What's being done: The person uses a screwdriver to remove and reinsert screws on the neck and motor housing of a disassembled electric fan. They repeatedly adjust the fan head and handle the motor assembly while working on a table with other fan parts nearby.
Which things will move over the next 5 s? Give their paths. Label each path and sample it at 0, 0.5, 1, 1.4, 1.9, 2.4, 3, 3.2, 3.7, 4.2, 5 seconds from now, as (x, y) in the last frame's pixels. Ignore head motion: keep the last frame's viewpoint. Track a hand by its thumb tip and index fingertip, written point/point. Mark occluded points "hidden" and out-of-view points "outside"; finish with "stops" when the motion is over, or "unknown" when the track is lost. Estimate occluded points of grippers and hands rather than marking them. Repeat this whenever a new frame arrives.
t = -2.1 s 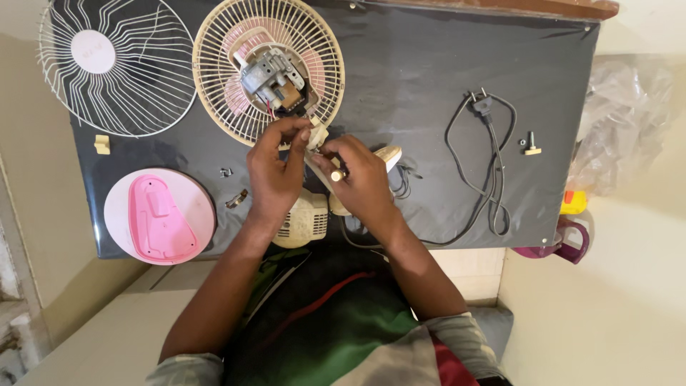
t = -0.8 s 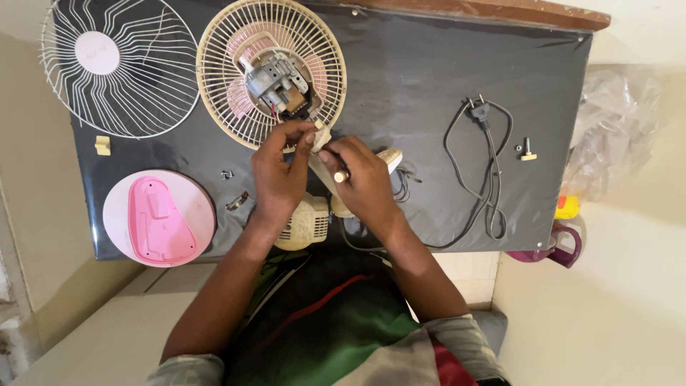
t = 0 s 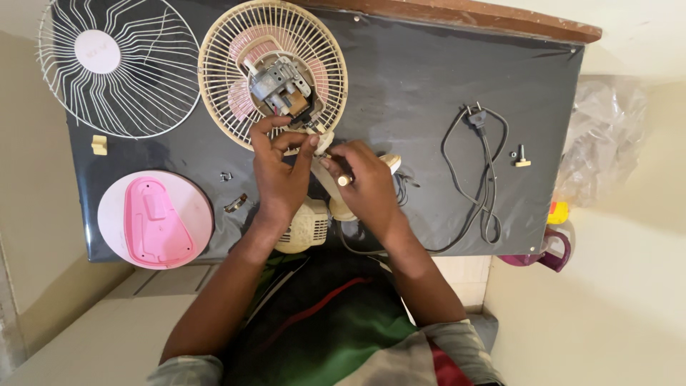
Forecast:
screwdriver with purple handle: (341, 175) (339, 177) (373, 178) (430, 165) (367, 192) (362, 192) (361, 191) (361, 191) (362, 189) (359, 188) (365, 186)
left hand: (314, 138)/(286, 118) (318, 137)/(295, 120) (317, 140)/(310, 130) (325, 163)/(322, 140) (325, 160)/(323, 140) (323, 160)/(321, 142) (323, 160)/(321, 142) (323, 160)/(321, 142) (323, 160)/(322, 143) (326, 159)/(324, 143) (326, 153)/(324, 131)
right hand: (323, 163)/(333, 152) (325, 159)/(332, 154) (353, 160)/(357, 149) (433, 181)/(436, 168) (376, 206)/(377, 190) (365, 202)/(370, 190) (365, 202)/(368, 191) (366, 202)/(370, 191) (367, 201)/(370, 189) (367, 198)/(364, 189) (366, 197)/(380, 189)

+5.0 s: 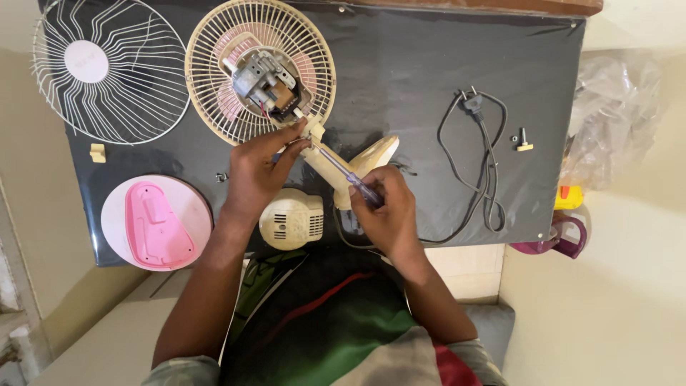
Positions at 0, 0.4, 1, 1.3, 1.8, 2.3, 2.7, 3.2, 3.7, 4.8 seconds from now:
cream table fan with pink blades: (274, 93) (273, 94) (271, 94) (271, 94) (268, 94) (266, 96) (263, 98) (261, 96) (258, 97) (255, 98)
screwdriver with purple handle: (350, 176) (348, 174) (349, 169) (350, 171) (348, 168) (347, 166) (346, 160) (345, 160) (344, 157) (380, 127)
left hand: (307, 144)/(303, 122) (307, 142)/(304, 121) (306, 140)/(302, 120) (307, 139)/(303, 121) (304, 137)/(302, 120) (309, 135)/(304, 119) (311, 130)/(306, 115) (313, 131)/(306, 116) (309, 131)/(302, 116) (298, 146)/(301, 131)
right hand: (352, 187)/(366, 178) (354, 181)/(357, 176) (354, 176)/(363, 174) (349, 179)/(365, 173) (350, 172)/(359, 169) (348, 172)/(363, 171) (350, 168)/(363, 168) (348, 168)/(364, 165) (352, 166)/(365, 163) (373, 135)/(389, 92)

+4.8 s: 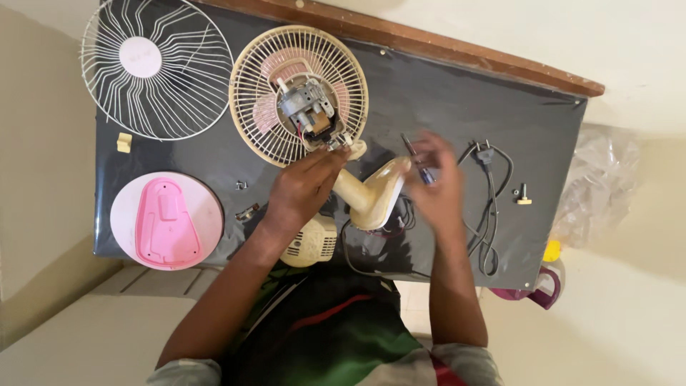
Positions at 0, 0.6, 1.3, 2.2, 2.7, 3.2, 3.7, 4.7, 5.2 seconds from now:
cream table fan with pink blades: (310, 118) (310, 127) (304, 133) (319, 148) (310, 163) (317, 164) (328, 186) (341, 220) (389, 231)
screwdriver with purple handle: (419, 163) hidden hidden hidden (388, 196) hidden hidden hidden hidden
white plastic gear with link arm: (355, 150) (355, 156) (373, 162) (394, 203) (411, 225) (439, 221) (463, 258) (497, 335) (529, 328)
left hand: (339, 167)/(345, 155) (301, 129)/(302, 95) (327, 133)/(314, 100) (347, 171)/(340, 122) (354, 200)/(343, 153) (368, 235)/(358, 177) (379, 308)/(363, 258) outside (367, 372)/outside
right hand: (401, 169)/(422, 134) (362, 168)/(355, 142) (371, 179)/(370, 144) (362, 214)/(391, 172) (382, 244)/(431, 206) (424, 243)/(453, 199) (451, 298)/(476, 226) (477, 350)/(522, 304) (515, 348)/(548, 296)

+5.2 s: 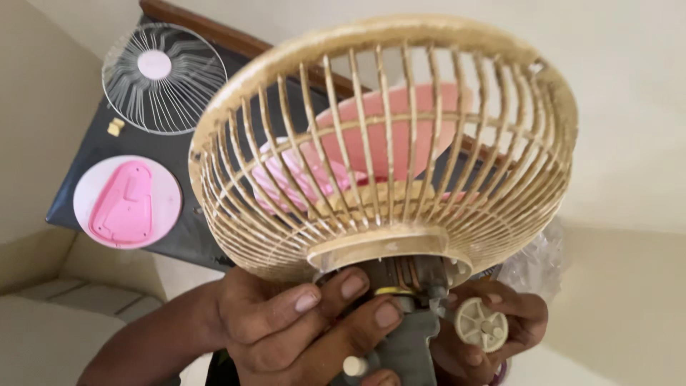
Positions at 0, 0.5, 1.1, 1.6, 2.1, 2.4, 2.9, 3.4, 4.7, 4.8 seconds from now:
cream table fan with pink blades: (384, 220) (368, 191) (356, 171) (399, 168) (384, 197) (379, 193) (373, 198) (368, 197) stops
white plastic gear with link arm: (481, 325) (481, 294) hidden hidden (503, 313) (491, 313) (469, 325) (459, 326) (465, 299) (465, 302)
left hand: (363, 298)/(391, 355) (396, 278)/(409, 259) (452, 229)/(461, 187) (463, 293)/(488, 258) (379, 334)/(414, 339) (375, 341)/(397, 322) (343, 368)/(355, 308) (342, 360)/(343, 303) (372, 332)/(362, 271) (371, 335)/(360, 276)
right hand: (470, 337)/(496, 302) (482, 310)/(499, 275) (419, 293)/(513, 232) (444, 327)/(542, 260) (457, 354)/(546, 305) (440, 333)/(521, 296) (440, 338)/(452, 288) (432, 328)/(444, 290) (442, 312)/(442, 284) (440, 313)/(443, 283)

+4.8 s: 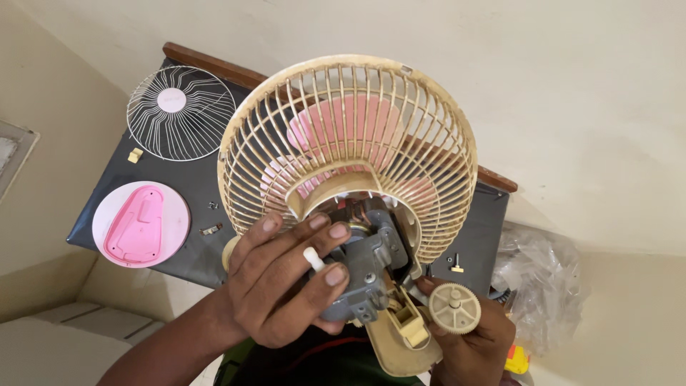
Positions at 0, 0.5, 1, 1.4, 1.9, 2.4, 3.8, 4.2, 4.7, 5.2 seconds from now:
cream table fan with pink blades: (352, 198) (348, 201) (344, 201) (345, 204) (342, 207) (341, 208) (338, 210) (334, 210) (336, 227) (332, 220)
white plastic gear with link arm: (454, 308) (454, 307) (450, 304) (449, 307) (442, 306) (440, 302) (436, 298) (429, 293) (412, 263) (417, 276)
left hand: (342, 325)/(332, 268) (366, 302)/(349, 257) (345, 310)/(339, 271) (355, 323)/(346, 274) (363, 314)/(352, 261) (362, 305)/(350, 254) (356, 301)/(339, 249) (347, 294)/(333, 240) (334, 235)/(326, 194) (338, 261)/(326, 216)
right hand: (429, 319)/(434, 289) (429, 313)/(435, 296) (433, 315)/(435, 295) (430, 313)/(441, 297) (424, 311)/(434, 299) (426, 309)/(435, 292) (421, 311)/(430, 294) (419, 310)/(422, 298) (413, 280)/(413, 267) (417, 290)/(415, 278)

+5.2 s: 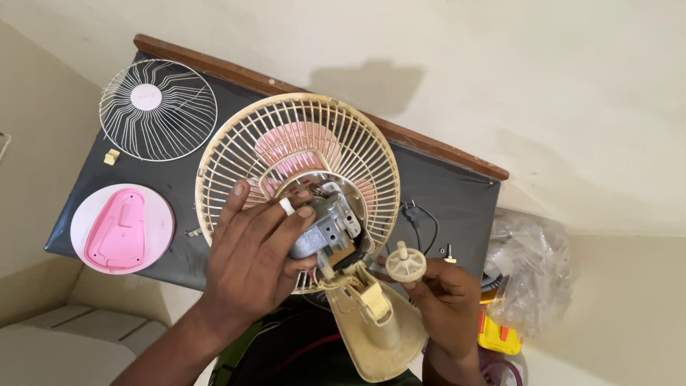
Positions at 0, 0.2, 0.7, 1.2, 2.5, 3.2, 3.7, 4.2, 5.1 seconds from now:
cream table fan with pink blades: (315, 212) (315, 211) (314, 206) (316, 208) (306, 179) (308, 171) (307, 162) (306, 160) (297, 144)
white plastic gear with link arm: (405, 265) (407, 267) (410, 272) (403, 276) (389, 242) (389, 240) (385, 228) (378, 223) (349, 191)
left hand: (319, 254)/(304, 208) (320, 258)/(305, 210) (316, 266)/(303, 214) (326, 253)/(311, 204) (337, 223)/(319, 179) (338, 221)/(323, 178) (342, 214)/(333, 171) (341, 211)/(339, 172) (319, 184)/(338, 169)
right hand: (406, 279)/(403, 267) (407, 282)/(403, 269) (401, 294)/(404, 273) (392, 289)/(399, 270) (355, 271)/(388, 236) (351, 263)/(387, 233) (348, 241)/(382, 222) (344, 233)/(374, 221) (318, 196)/(347, 185)

